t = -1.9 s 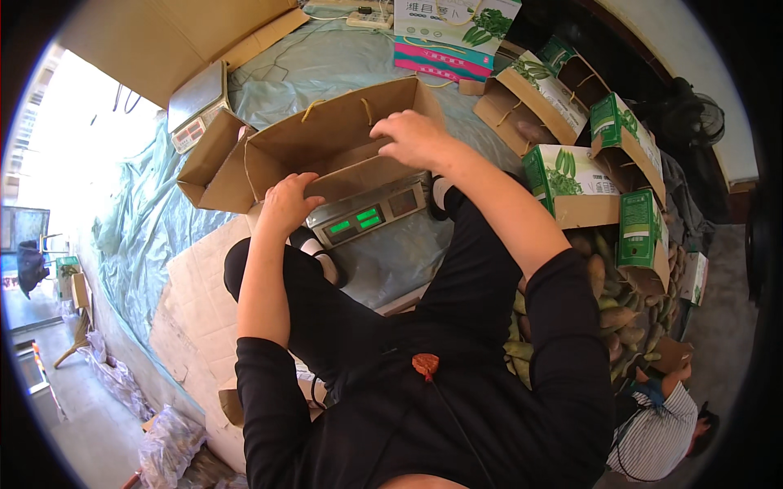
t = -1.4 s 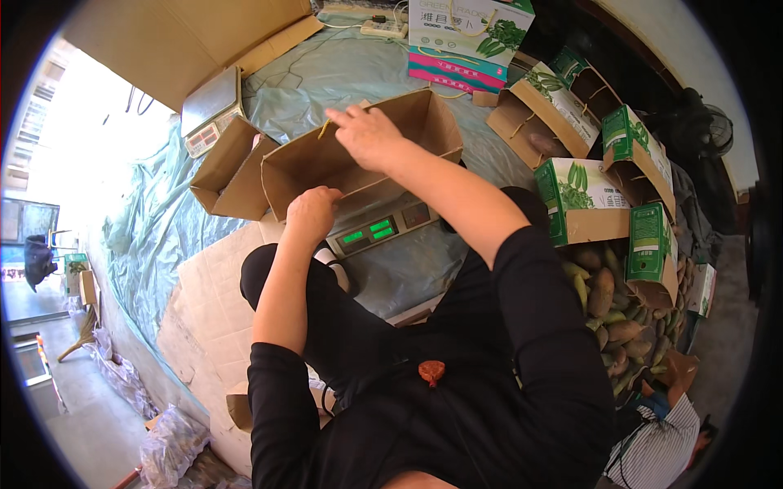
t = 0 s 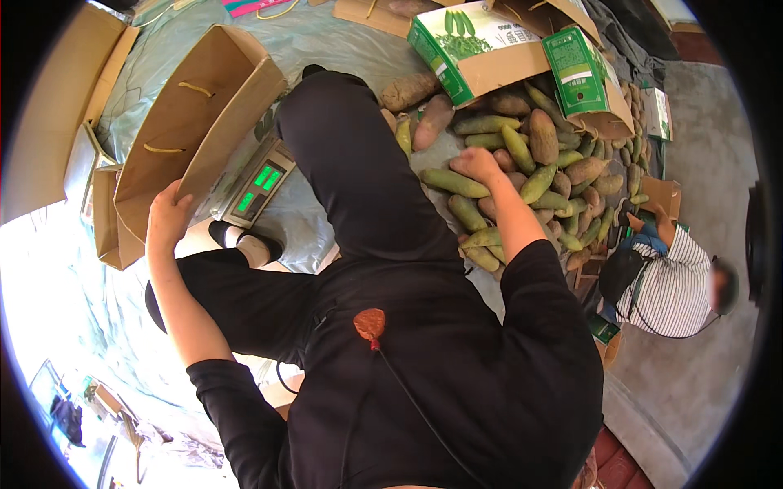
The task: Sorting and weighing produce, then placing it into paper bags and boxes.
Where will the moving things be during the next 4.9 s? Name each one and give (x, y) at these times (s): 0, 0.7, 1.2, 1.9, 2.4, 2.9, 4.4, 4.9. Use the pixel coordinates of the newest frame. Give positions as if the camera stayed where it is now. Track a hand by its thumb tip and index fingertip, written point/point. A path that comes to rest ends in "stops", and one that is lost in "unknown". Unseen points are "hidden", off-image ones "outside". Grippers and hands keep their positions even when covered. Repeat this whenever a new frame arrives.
open cardboard gift box with yellow handles: (202, 128) (197, 130) (196, 130) (193, 133) (190, 140) (198, 132) (193, 143) (196, 141)
thick green radish: (454, 183) (472, 187) (474, 189) (440, 72) (183, 70) (226, 112) stops
left hand: (189, 196)/(189, 179) (190, 198)/(188, 185) (195, 197)/(193, 183) (201, 198)/(199, 179) (197, 199)/(196, 181) (197, 198)/(198, 181) (190, 214)/(196, 193) (193, 206)/(200, 187)
right hand: (460, 164)/(461, 158) (429, 175)/(422, 165) (437, 181)/(434, 175) (459, 80)/(471, 50) (204, 48)/(195, 6) (219, 55)/(216, 39) (444, 143)/(445, 125) (360, 12)/outside

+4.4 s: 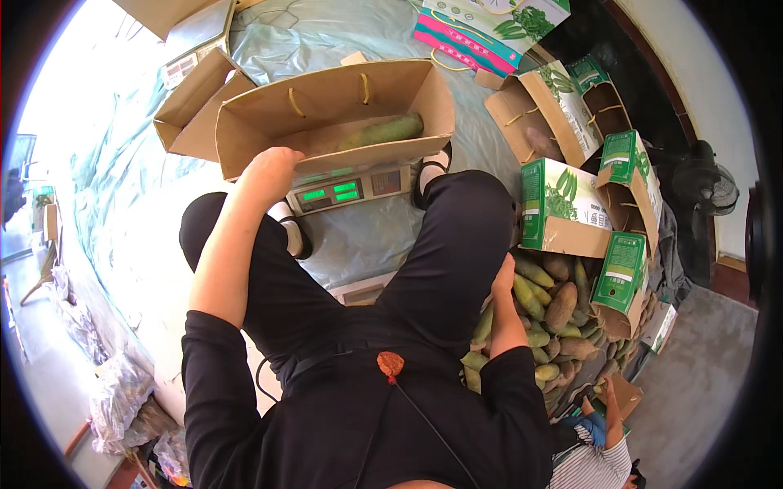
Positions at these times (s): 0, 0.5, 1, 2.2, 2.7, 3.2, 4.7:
open cardboard gift box with yellow handles: (333, 120) (336, 120) (335, 124) (340, 123) (394, 149) (329, 120) (337, 127)
reddish-brown sweet potato: hidden (539, 142) (334, 110) (322, 133) stops
tapered green radish: hidden hidden hidden (502, 303) (545, 352) (492, 302) (372, 125)
left hand: (283, 172)/(300, 160) (289, 168)/(306, 158) (293, 166)/(310, 157) (292, 170)/(297, 160) (335, 160)/(341, 149) (307, 165)/(314, 154) (300, 163)/(308, 150)
right hand: (490, 264)/(501, 251) (543, 157)/(566, 131) (327, 103)/(359, 85) (464, 270)/(466, 265) (620, 323)/(623, 320) (538, 304)/(539, 296) (486, 218)/(494, 204)

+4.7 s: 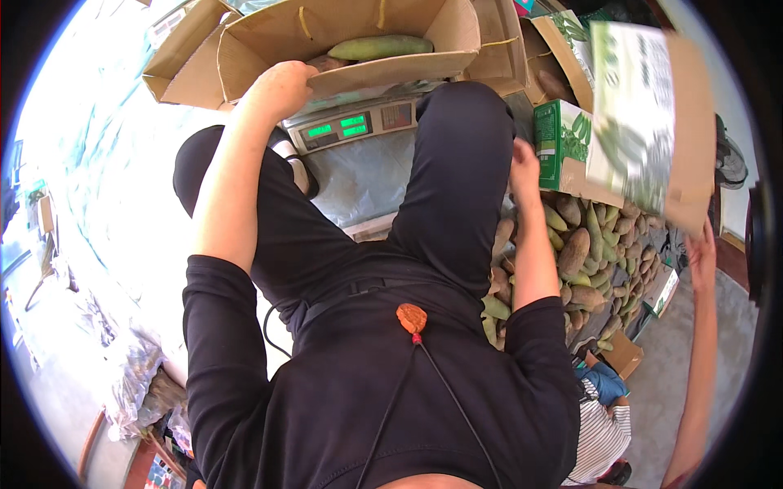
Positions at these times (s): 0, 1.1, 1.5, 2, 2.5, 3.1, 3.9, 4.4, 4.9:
plump brown sweet potato: (503, 235) (495, 229) (503, 217) (525, 169) (427, 16) (414, 32) (401, 47) stops
short green radish: hidden hidden hidden hidden hidden hidden hidden (512, 194) (455, 12)
right hand: (503, 152)/(509, 139) (487, 230)/(496, 238) (484, 214)/(482, 220) (517, 187)/(518, 178) (469, 8)/outside (488, 199)/(496, 189) (459, 264)/(456, 258) (506, 220)/(519, 198) (453, 24)/outside

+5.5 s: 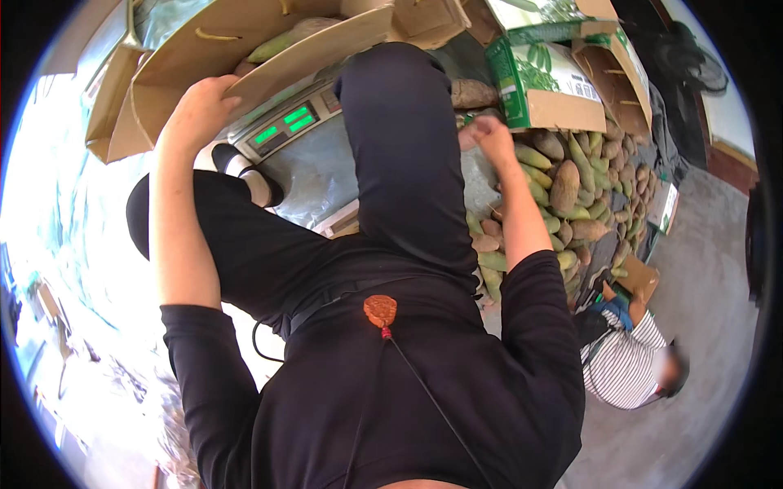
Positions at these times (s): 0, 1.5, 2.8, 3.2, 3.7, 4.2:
right hand: (471, 131)/(477, 120) (455, 209)/(466, 200) (471, 62)/(474, 48) (472, 203)/(470, 183) (462, 235)/(457, 215) (469, 209)/(471, 186)

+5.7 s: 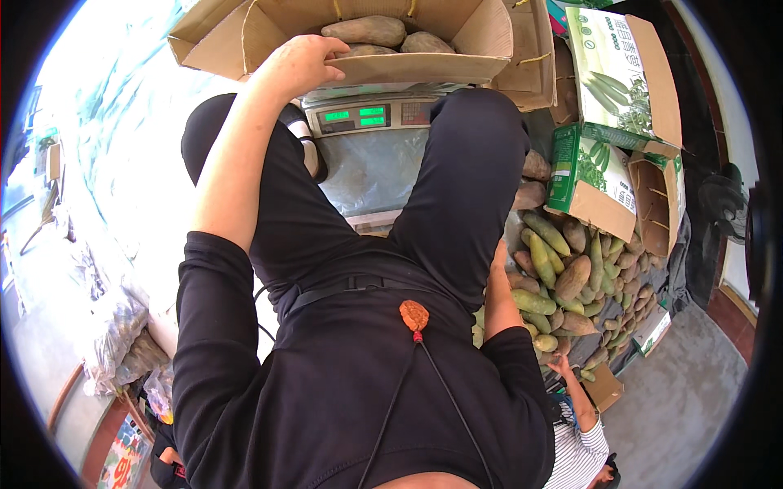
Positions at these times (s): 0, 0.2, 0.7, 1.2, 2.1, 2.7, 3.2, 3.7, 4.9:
open cardboard gift box with yellow handles: (377, 42) (380, 39) (366, 26) (352, 17) (366, 20) (359, 21) (247, 60) (183, 191) (217, 243)
green and white cardboard gift box: (531, 59) (531, 59) (531, 59) (531, 59) (531, 59) (531, 59) (531, 59) (531, 59) (458, 15)
left hand: (337, 73)/(344, 47) (342, 72)/(346, 45) (347, 49)/(342, 30) (342, 29)/(338, 12) (252, 20)/(235, 24) (270, 54)/(260, 58) (204, 116)/(207, 115) (171, 247)/(170, 245) (221, 283)/(227, 273)
right hand: (480, 239)/(489, 232) (483, 238)/(490, 231) (500, 204)/(502, 194) (529, 19)/(543, 18) (499, 37)/(513, 51) (502, 31)/(515, 42) (391, 1)/(414, 4) (245, 126)/(252, 121) (484, 59)/(486, 61)

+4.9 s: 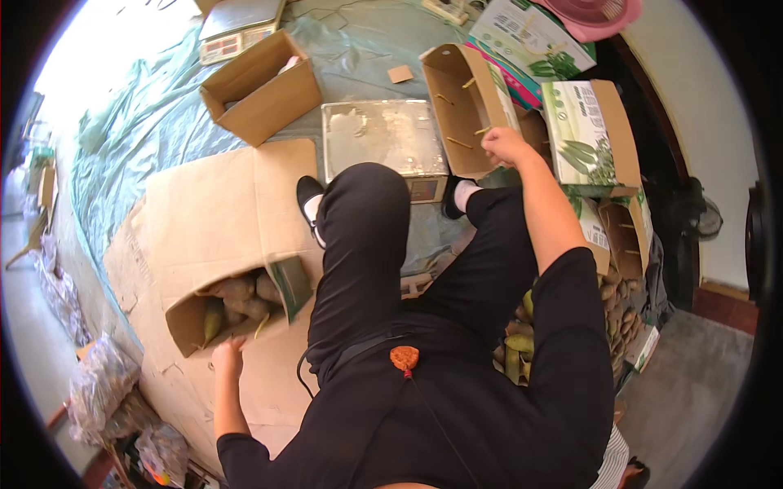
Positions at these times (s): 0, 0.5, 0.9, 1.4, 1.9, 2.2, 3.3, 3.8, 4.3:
open cardboard gift box with yellow handles: (236, 306) (231, 327) (213, 308) stops
green and white cardboard gift box: (469, 110) (481, 111) (484, 113) (491, 110) (481, 112) (497, 105) (415, 122) stops
left hand: (238, 345)/(244, 337) (230, 370)/(230, 368) (239, 247)/(239, 235) (403, 154)/(404, 143) (399, 153)/(400, 141) (401, 151)/(403, 136) (373, 156)/(372, 153) (372, 162)/(383, 133) (366, 161)/(377, 138)
right hand: (484, 145)/(485, 146) (482, 149)/(483, 150) (490, 145)/(489, 143) (504, 155)/(506, 152) (509, 142)/(508, 143) (547, 125)/(547, 127) (554, 156)/(553, 144) (507, 262)/(507, 259) (463, 289)/(470, 285)

